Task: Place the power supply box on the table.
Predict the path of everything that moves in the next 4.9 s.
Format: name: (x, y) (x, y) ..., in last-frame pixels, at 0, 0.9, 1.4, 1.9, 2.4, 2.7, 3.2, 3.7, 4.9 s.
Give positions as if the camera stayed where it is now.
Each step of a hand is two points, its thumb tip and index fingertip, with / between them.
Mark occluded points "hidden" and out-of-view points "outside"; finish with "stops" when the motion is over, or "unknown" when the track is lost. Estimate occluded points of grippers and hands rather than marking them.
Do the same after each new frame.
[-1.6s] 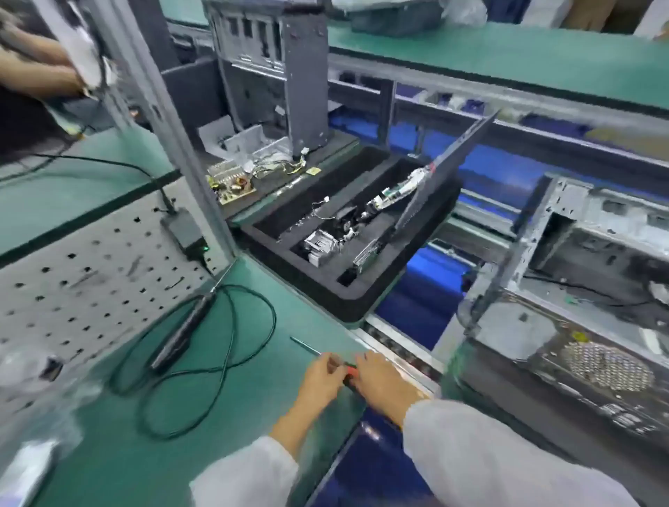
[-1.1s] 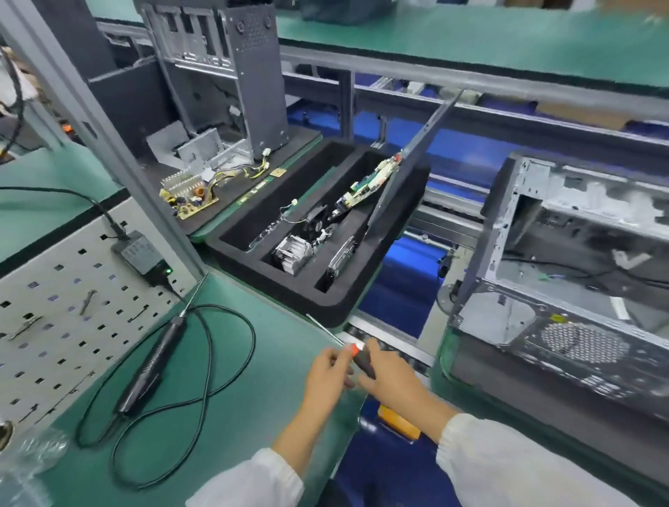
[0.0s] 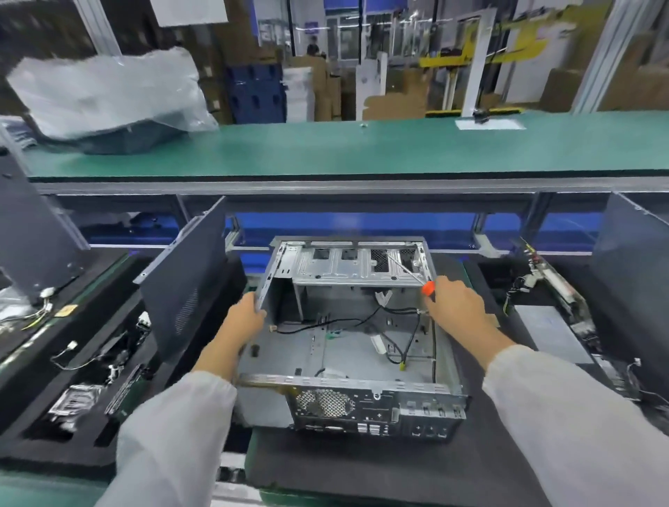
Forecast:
orange and black screwdriver: (428, 289) (462, 229) (489, 253) (486, 284) (482, 284) (481, 265) (478, 274) (505, 340) (589, 283)
open black computer case: (350, 335) (368, 259) (387, 236) (386, 247) (386, 240) (390, 222) (387, 229) (381, 232) (381, 232)
grey metal power supply box: (549, 337) (549, 337) (549, 337) (549, 337) (549, 337) (549, 337) (549, 337) (549, 337) (584, 323)
left hand: (261, 312)/(254, 305) (284, 250)/(286, 241) (308, 258)/(294, 226) (309, 288)/(308, 272) (309, 290)/(307, 279) (316, 270)/(315, 257) (330, 274)/(320, 262) (385, 321)/(390, 330) (512, 340)/(512, 347)
right hand: (429, 295)/(440, 290) (445, 243)/(466, 249) (473, 257)/(481, 250) (476, 284)/(481, 271) (469, 286)/(478, 273) (470, 269)/(477, 262) (463, 270)/(477, 261) (497, 338)/(507, 357) (566, 298)/(598, 298)

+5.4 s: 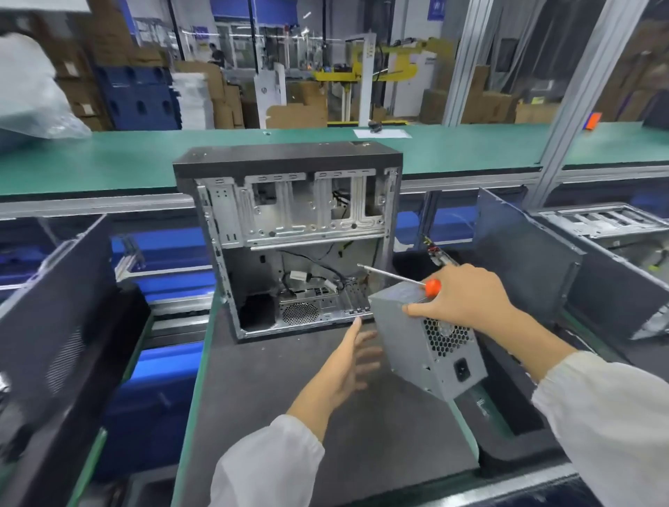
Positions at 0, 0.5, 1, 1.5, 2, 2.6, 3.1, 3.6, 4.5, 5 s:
orange and black screwdriver: (432, 286) (336, 361) (308, 369) (398, 352) (393, 355) (430, 333) (398, 303) (341, 305) (382, 323) (344, 315)
grey metal power supply box: (429, 340) (366, 350) (353, 363) (342, 380) (341, 390) (342, 389) (342, 388) (343, 391) (350, 393) (349, 390)
left hand: (357, 318)/(381, 332) (311, 328)/(336, 353) (319, 333)/(330, 358) (310, 353)/(318, 368) (316, 377)/(300, 366) (319, 357)/(309, 348) (319, 357)/(310, 348) (318, 362)/(310, 352) (315, 360)/(303, 350) (299, 321)/(301, 324)
right hand: (406, 304)/(442, 304) (330, 370)/(343, 345) (293, 377)/(293, 330) (375, 346)/(377, 369) (372, 350)/(372, 361) (411, 329)/(413, 329) (385, 300)/(387, 301) (336, 310)/(328, 295) (366, 321)/(380, 329) (347, 322)/(347, 309)

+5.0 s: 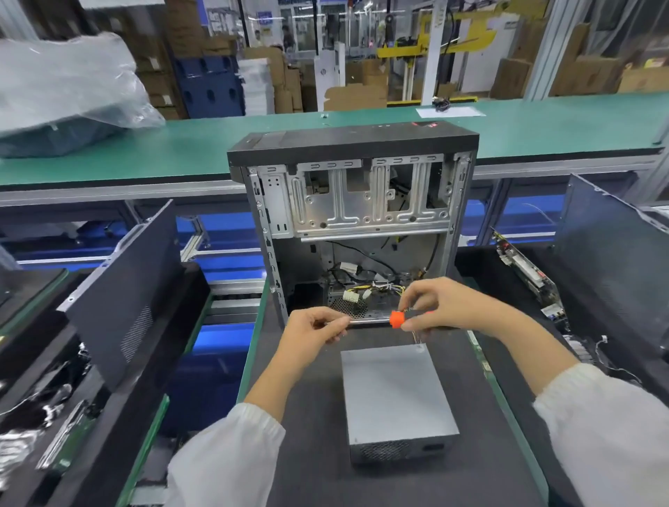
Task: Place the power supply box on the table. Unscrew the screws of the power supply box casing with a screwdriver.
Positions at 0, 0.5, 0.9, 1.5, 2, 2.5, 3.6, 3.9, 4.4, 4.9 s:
orange and black screwdriver: (397, 319) (363, 290) (359, 307) (359, 310) (351, 308) (350, 312) (346, 307) stops
left hand: (347, 320)/(350, 324) (339, 336)/(348, 329) (341, 349)/(347, 341) (345, 361)/(346, 343) (353, 331)/(360, 320) (351, 331)/(359, 327) (349, 318)/(360, 312) (350, 313)/(361, 307) (350, 318)/(363, 313) (350, 320)/(362, 316)
right hand: (400, 327)/(401, 313) (359, 257)/(371, 256) (349, 275)/(361, 272) (348, 281)/(359, 272) (334, 291)/(339, 265) (315, 280)/(358, 266) (324, 274)/(342, 269) (314, 277)/(352, 267) (341, 279)/(343, 277) (326, 284)/(339, 261)

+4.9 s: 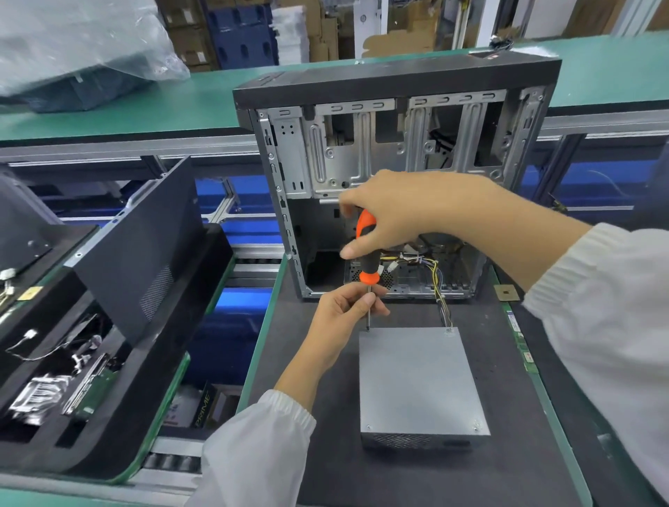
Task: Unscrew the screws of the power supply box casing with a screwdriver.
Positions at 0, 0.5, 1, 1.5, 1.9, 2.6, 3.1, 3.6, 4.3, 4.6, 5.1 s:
orange and black screwdriver: (369, 276) (374, 280) (370, 277) (371, 279) (381, 278) (431, 258) (454, 265) (405, 275) (383, 283) stops
left hand: (371, 295)/(385, 291) (375, 296)/(388, 294) (373, 297)/(385, 293) (376, 302)/(386, 296) (373, 331)/(375, 327) (367, 323)/(372, 321) (373, 327)/(368, 327) (371, 329)/(366, 322) (366, 336)/(368, 327) stops
right hand: (343, 253)/(361, 226) (341, 240)/(380, 228) (367, 263)/(348, 242) (347, 253)/(365, 246) (389, 255)/(369, 256) (441, 229)/(438, 223) (459, 236)/(457, 230) (408, 246)/(411, 236) (380, 256)/(383, 247) stops

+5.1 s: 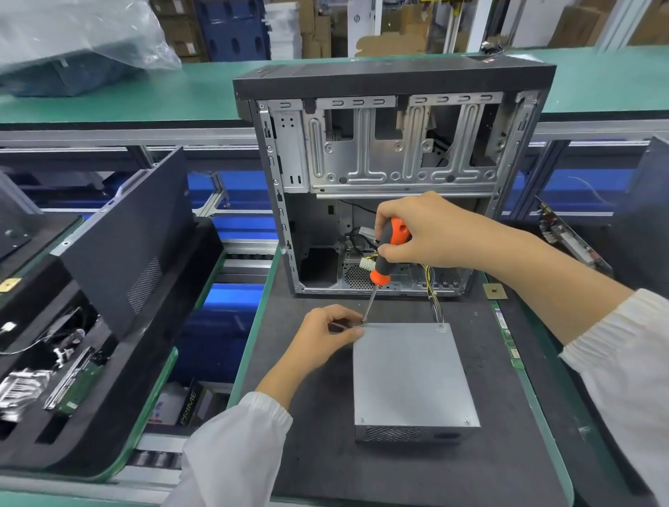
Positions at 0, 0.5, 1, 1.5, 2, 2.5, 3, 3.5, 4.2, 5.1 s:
orange and black screwdriver: (380, 276) (372, 280) (368, 277) (365, 276) (364, 277) (371, 277) (368, 276) (368, 272) (367, 272) (391, 262)
left hand: (361, 329)/(362, 319) (362, 324)/(366, 319) (367, 319)/(372, 315) (365, 308)/(374, 302) (367, 300)/(375, 294) (371, 284)/(378, 282) (375, 284)/(383, 283) (374, 280)/(385, 282) (374, 281)/(382, 282) (370, 315)/(357, 304)
right hand: (376, 249)/(376, 240) (350, 242)/(375, 237) (379, 246)/(351, 251) (333, 234)/(371, 224) (366, 249)/(348, 248) (350, 256)/(341, 237) (331, 238)/(381, 227) (363, 236)/(355, 232) (367, 243)/(347, 234) (384, 245)/(404, 246)

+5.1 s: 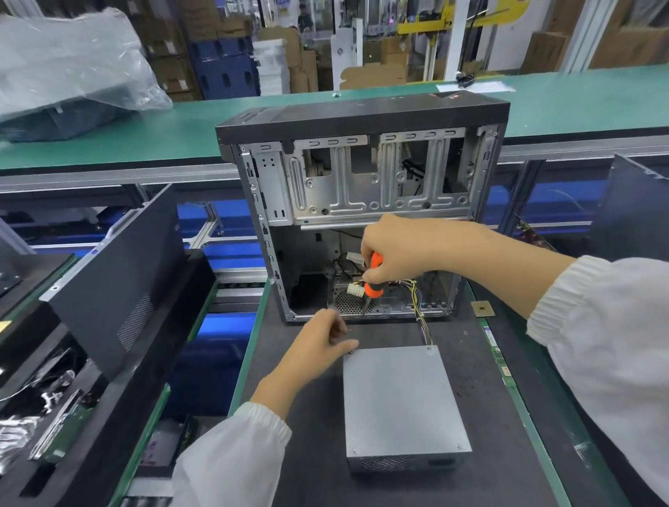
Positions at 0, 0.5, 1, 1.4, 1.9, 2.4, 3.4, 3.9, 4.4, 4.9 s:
orange and black screwdriver: (373, 290) (401, 297) (416, 293) (455, 292) (457, 299) (452, 301) (445, 301) (443, 300) (437, 302) (443, 299)
left hand: (359, 341)/(345, 330) (361, 339)/(355, 329) (377, 319)/(371, 327) (382, 322)/(392, 321) (411, 344)/(433, 338) (413, 347)/(431, 341) (429, 341)/(431, 339) (425, 339)/(427, 338) (438, 325)/(444, 316) (448, 313)/(441, 319)
right hand: (365, 273)/(385, 273) (388, 282)/(406, 277) (420, 282)/(419, 272) (449, 271)/(458, 254) (445, 269)/(461, 261) (436, 273)/(454, 263) (434, 270)/(453, 260) (433, 270)/(451, 257) (425, 286)/(437, 267) (419, 272)/(465, 262)

